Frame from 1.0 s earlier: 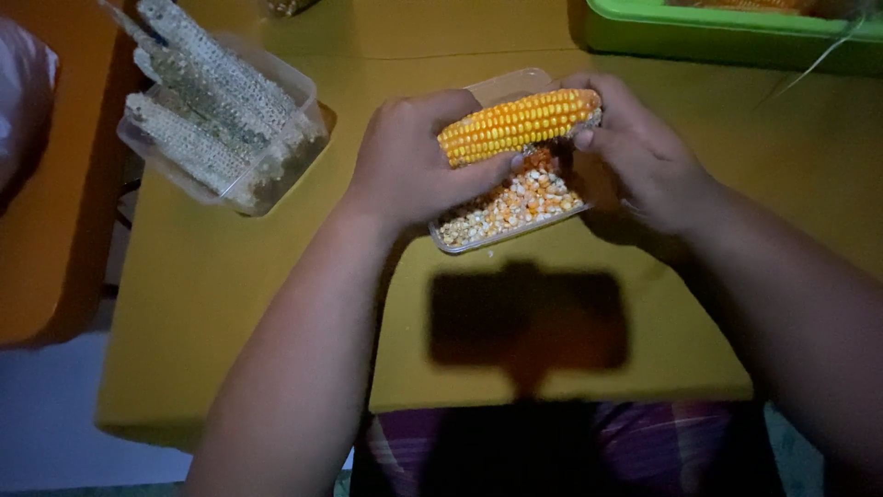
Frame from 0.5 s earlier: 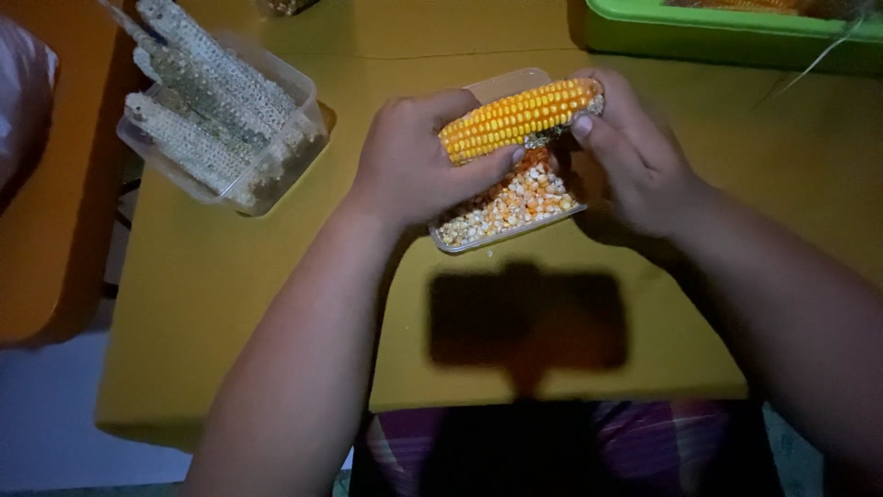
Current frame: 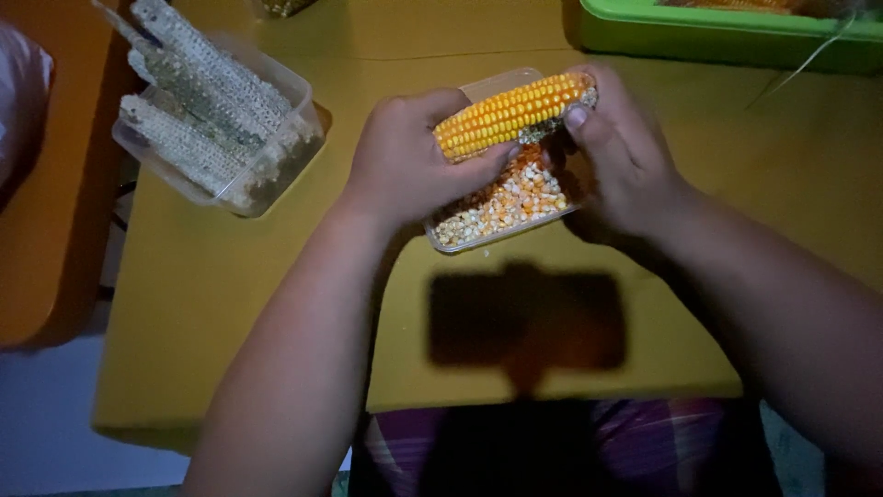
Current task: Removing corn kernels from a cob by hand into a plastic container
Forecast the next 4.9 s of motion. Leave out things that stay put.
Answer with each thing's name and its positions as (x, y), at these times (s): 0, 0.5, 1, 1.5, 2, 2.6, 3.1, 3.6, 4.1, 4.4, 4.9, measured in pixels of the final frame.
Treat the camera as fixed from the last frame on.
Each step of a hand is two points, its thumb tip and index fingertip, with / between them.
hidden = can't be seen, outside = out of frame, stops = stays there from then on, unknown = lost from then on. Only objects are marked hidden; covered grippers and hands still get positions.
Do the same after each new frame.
left hand: (506, 150)/(477, 144) (506, 157)/(466, 153) (509, 159)/(469, 152) (504, 159)/(468, 152) (507, 153)/(481, 151) (505, 150)/(480, 150) (507, 159)/(470, 157) (519, 164)/(470, 150) (502, 163)/(461, 151) (491, 147)/(455, 146) (498, 144)/(458, 145)
right hand: (576, 112)/(553, 99) (576, 122)/(552, 97) (576, 122)/(556, 91) (575, 125)/(551, 96) (584, 105)/(562, 103) (582, 97)/(560, 106) (579, 118)/(561, 93) (582, 127)/(563, 110) (577, 126)/(550, 98) (566, 112)/(568, 72) (552, 120)/(557, 90)

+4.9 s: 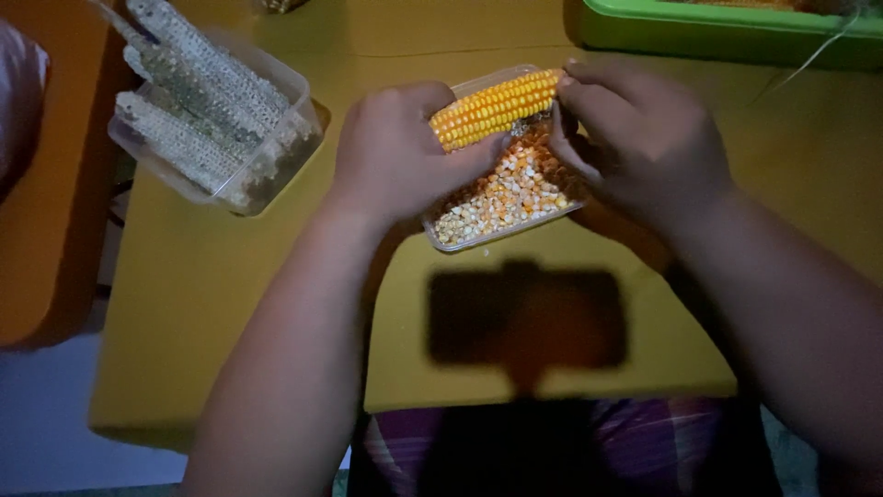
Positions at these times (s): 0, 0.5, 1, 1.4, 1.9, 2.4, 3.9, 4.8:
yellow corn cob: (501, 109) (500, 108) (500, 112) (498, 105) (502, 108) (496, 107) (516, 121) (520, 129)
left hand: (498, 141)/(458, 143) (496, 140)/(457, 140) (497, 144)/(455, 148) (498, 138)/(465, 144) (501, 140)/(458, 148) (500, 137)/(452, 151) (509, 157)/(465, 153) (515, 161)/(470, 149)
right hand: (553, 117)/(559, 86) (546, 132)/(557, 90) (573, 98)/(573, 85) (566, 100)/(573, 85) (565, 109)/(570, 96) (558, 104)/(569, 98) (579, 129)/(549, 91) (573, 124)/(551, 92)

